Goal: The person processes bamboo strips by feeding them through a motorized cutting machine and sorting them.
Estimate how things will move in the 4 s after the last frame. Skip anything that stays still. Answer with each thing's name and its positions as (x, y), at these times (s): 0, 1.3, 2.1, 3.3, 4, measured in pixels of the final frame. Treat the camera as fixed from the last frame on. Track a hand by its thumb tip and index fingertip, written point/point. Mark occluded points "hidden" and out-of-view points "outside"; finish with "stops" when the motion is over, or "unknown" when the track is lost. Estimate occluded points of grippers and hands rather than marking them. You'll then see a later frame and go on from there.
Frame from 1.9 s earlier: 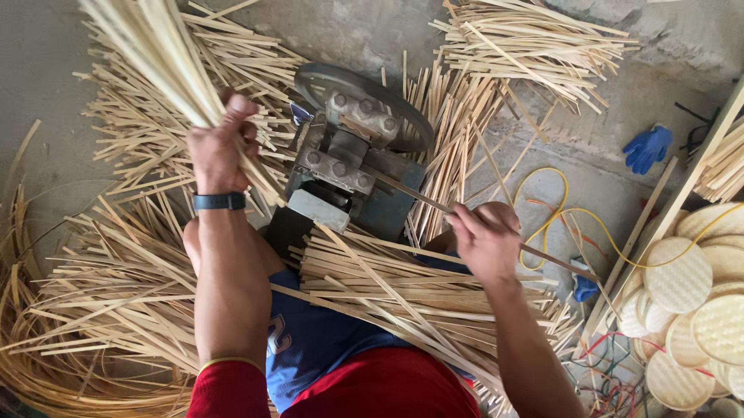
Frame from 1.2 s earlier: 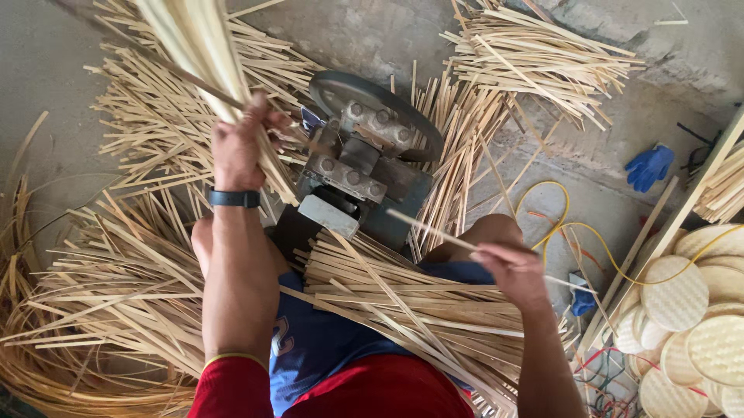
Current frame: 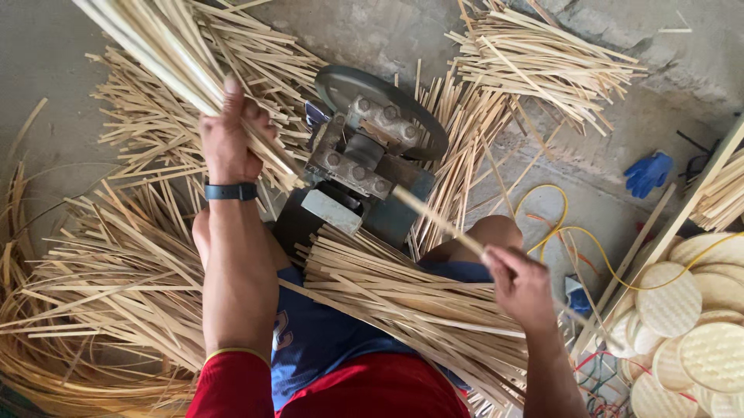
thick bundle of bamboo strips: (192, 70) (245, 76) (199, 74) (190, 67) (213, 73)
left hand: (232, 81)/(248, 97) (288, 98)/(285, 92) (242, 83)/(256, 91) (227, 79)/(240, 85) (272, 98)/(269, 97)
right hand: (487, 255)/(482, 249) (417, 289)/(425, 261) (472, 267)/(470, 265) (458, 268)/(456, 261) (509, 246)/(509, 236)

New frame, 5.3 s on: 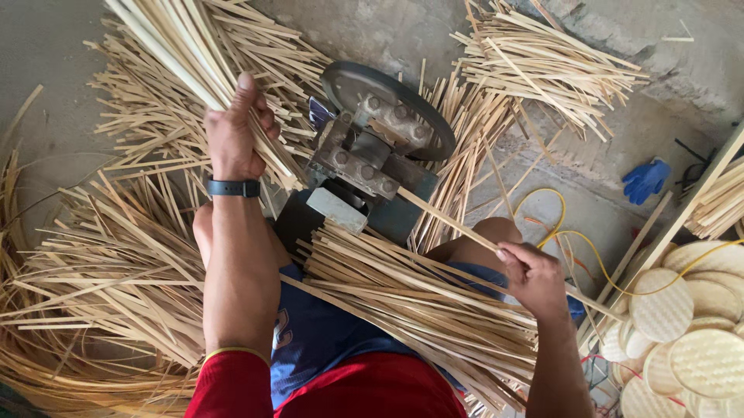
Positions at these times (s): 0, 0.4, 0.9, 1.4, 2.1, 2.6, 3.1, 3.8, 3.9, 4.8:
thick bundle of bamboo strips: (198, 70) (204, 68) (226, 64) (227, 63) (184, 69) (236, 65) (206, 67) (228, 66) (230, 66) (184, 66)
bamboo strip: hidden (487, 274) (498, 237) (245, 72) hidden hidden hidden hidden hidden hidden
bamboo strip: hidden hidden hidden hidden (517, 264) (377, 165) (195, 48) hidden hidden hidden
bamboo strip: hidden hidden hidden hidden hidden hidden (477, 260) (475, 229) (380, 169) hidden
left hand: (246, 76)/(258, 91) (254, 75)/(268, 83) (285, 92)/(271, 84) (282, 84)/(281, 81) (244, 78)/(244, 84) (292, 98)/(275, 89) (254, 77)/(259, 78) (287, 95)/(271, 83) (289, 97)/(273, 83) (235, 74)/(245, 82)
right hand: (502, 251)/(501, 243) (491, 274)/(486, 271) (489, 231)/(488, 224) (444, 270)/(449, 261) (505, 259)/(503, 253) (455, 224)/(461, 219) (476, 264)/(473, 258) (467, 229)/(470, 218) (466, 227)/(475, 215) (505, 252)/(512, 244)

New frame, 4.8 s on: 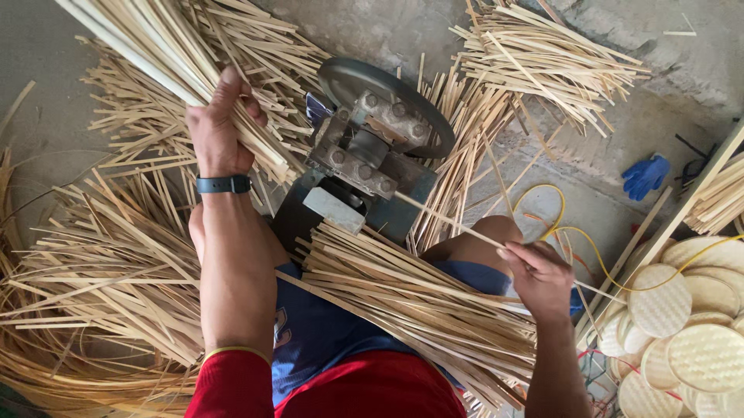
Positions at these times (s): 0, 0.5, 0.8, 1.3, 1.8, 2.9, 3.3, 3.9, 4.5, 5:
thick bundle of bamboo strips: (180, 64) (223, 70) (226, 70) (196, 63) (224, 58) (206, 65) (164, 68) (187, 63) outside outside
bamboo strip: (509, 250) (364, 160) (238, 76) hidden hidden hidden hidden hidden hidden hidden
bamboo strip: hidden hidden hidden (477, 263) (421, 181) hidden hidden hidden hidden hidden
bamboo strip: hidden hidden hidden hidden hidden (496, 246) (313, 132) (188, 64) hidden hidden
bamboo strip: hidden hidden hidden hidden hidden (446, 270) (450, 267) (463, 274) (467, 266) (468, 260)
left hand: (232, 72)/(242, 80) (280, 94)/(269, 85) (280, 93)/(278, 84) (249, 79)/(256, 82) (286, 95)/(274, 80) (269, 88)/(258, 79) (150, 85)/(198, 61) (262, 87)/(252, 78) (62, 309)/(58, 313) (133, 329)/(117, 346)
right hand: (503, 250)/(511, 243) (460, 238)/(468, 223) (443, 272)/(444, 267) (486, 266)/(483, 265) (479, 223)/(481, 209) (492, 248)/(499, 239) (448, 269)/(461, 239) (469, 277)/(470, 275) (469, 264)/(472, 258) (472, 258)/(475, 249)

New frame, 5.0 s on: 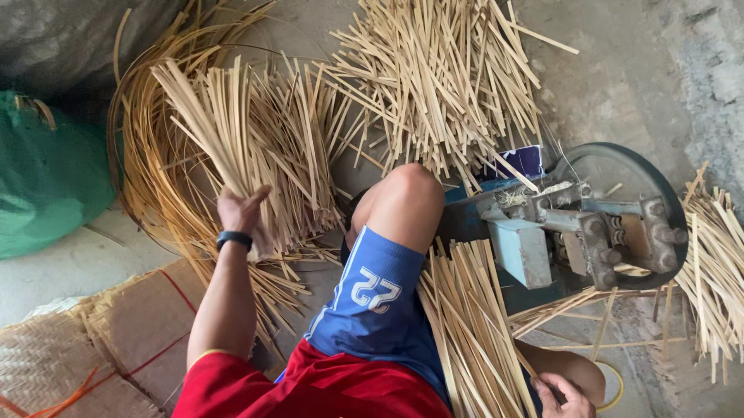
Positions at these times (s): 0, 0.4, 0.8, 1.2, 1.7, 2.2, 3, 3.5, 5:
thick bundle of bamboo strips: (215, 145) (250, 143) (292, 155) (292, 155) (292, 155) (292, 155) (292, 155) hidden hidden
thin bundle of bamboo strips: hidden hidden hidden hidden (575, 60) (583, 80) (543, 60) (554, 63) (579, 31)
bamboo strip: (537, 377) (562, 396) outside (615, 376) (583, 100) hidden hidden hidden hidden
bamboo strip: hidden hidden hidden hidden (585, 399) (593, 326) hidden hidden hidden
left hand: (267, 187)/(244, 187) (289, 193)/(262, 188) (305, 152)/(264, 130) (471, 126)/(460, 87) (586, 128)/(592, 127) (578, 129)/(569, 126) (547, 87)/(556, 104) (549, 89)/(556, 106) (554, 90)/(556, 102)
right hand: (535, 377)/(543, 373) (560, 392)/(563, 389) outside (599, 367)/(606, 360) (581, 395)/(577, 385) (590, 337)/(598, 334) (531, 380)/(530, 376) (546, 387)/(545, 382) outside

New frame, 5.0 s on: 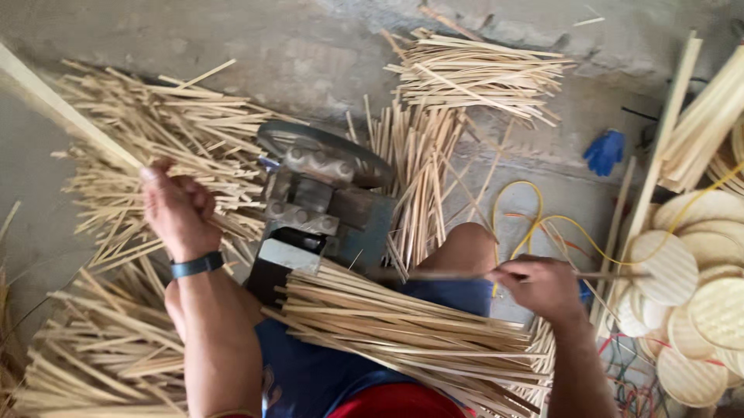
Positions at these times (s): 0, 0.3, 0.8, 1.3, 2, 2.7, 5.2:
thin bundle of bamboo strips: (93, 134) (108, 121) (138, 104) (70, 135) (154, 125) (75, 150) (162, 42)
bamboo strip: (517, 275) (494, 250) (289, 197) (11, 131) hidden hidden hidden
bamboo strip: hidden hidden hidden (451, 286) (331, 207) hidden hidden
left hand: (145, 170)/(171, 164) (172, 163)/(194, 167) (209, 162)/(229, 168) (155, 170)/(182, 166) (215, 162)/(222, 163) (148, 171)/(177, 166) (251, 141)/(271, 144)
right hand: (489, 276)/(498, 271) (481, 248)/(489, 241) (421, 269)/(433, 256) (442, 289)/(441, 281) (430, 238)/(434, 228) (441, 286)/(439, 280) unknown

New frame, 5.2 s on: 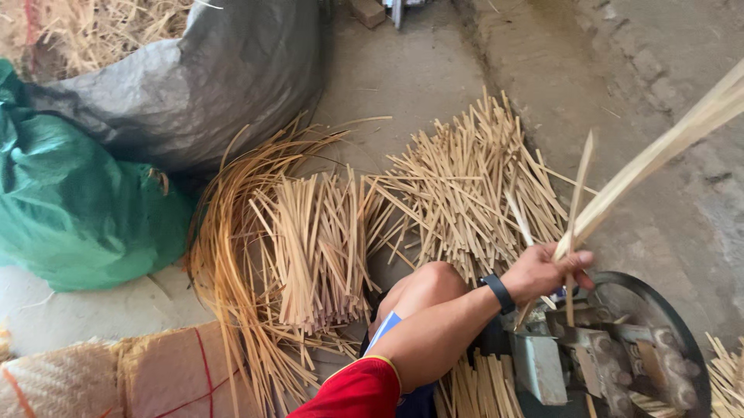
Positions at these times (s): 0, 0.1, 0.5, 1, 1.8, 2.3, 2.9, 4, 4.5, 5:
thin bundle of bamboo strips: (634, 174) (620, 164) (490, 154) (555, 191) (542, 182) (562, 191) (543, 185) (522, 184) (542, 190) (548, 207)
bamboo strip: (574, 226) (574, 192) hidden hidden hidden hidden hidden hidden hidden hidden
bamboo strip: hidden hidden outside (558, 394) hidden hidden hidden hidden hidden hidden
bamboo strip: hidden hidden hidden hidden outside (538, 186) hidden hidden hidden hidden
bamboo strip: hidden hidden hidden hidden hidden hidden hidden hidden outside (556, 331)
left hand: (589, 258)/(585, 270) (581, 254)/(582, 264) (502, 195)/(504, 210) (551, 244)/(549, 247) (543, 224)/(538, 227) (554, 236)/(553, 246) (545, 220)/(539, 232) (533, 208)/(530, 219) (549, 225)/(539, 227) (556, 243)/(547, 240)

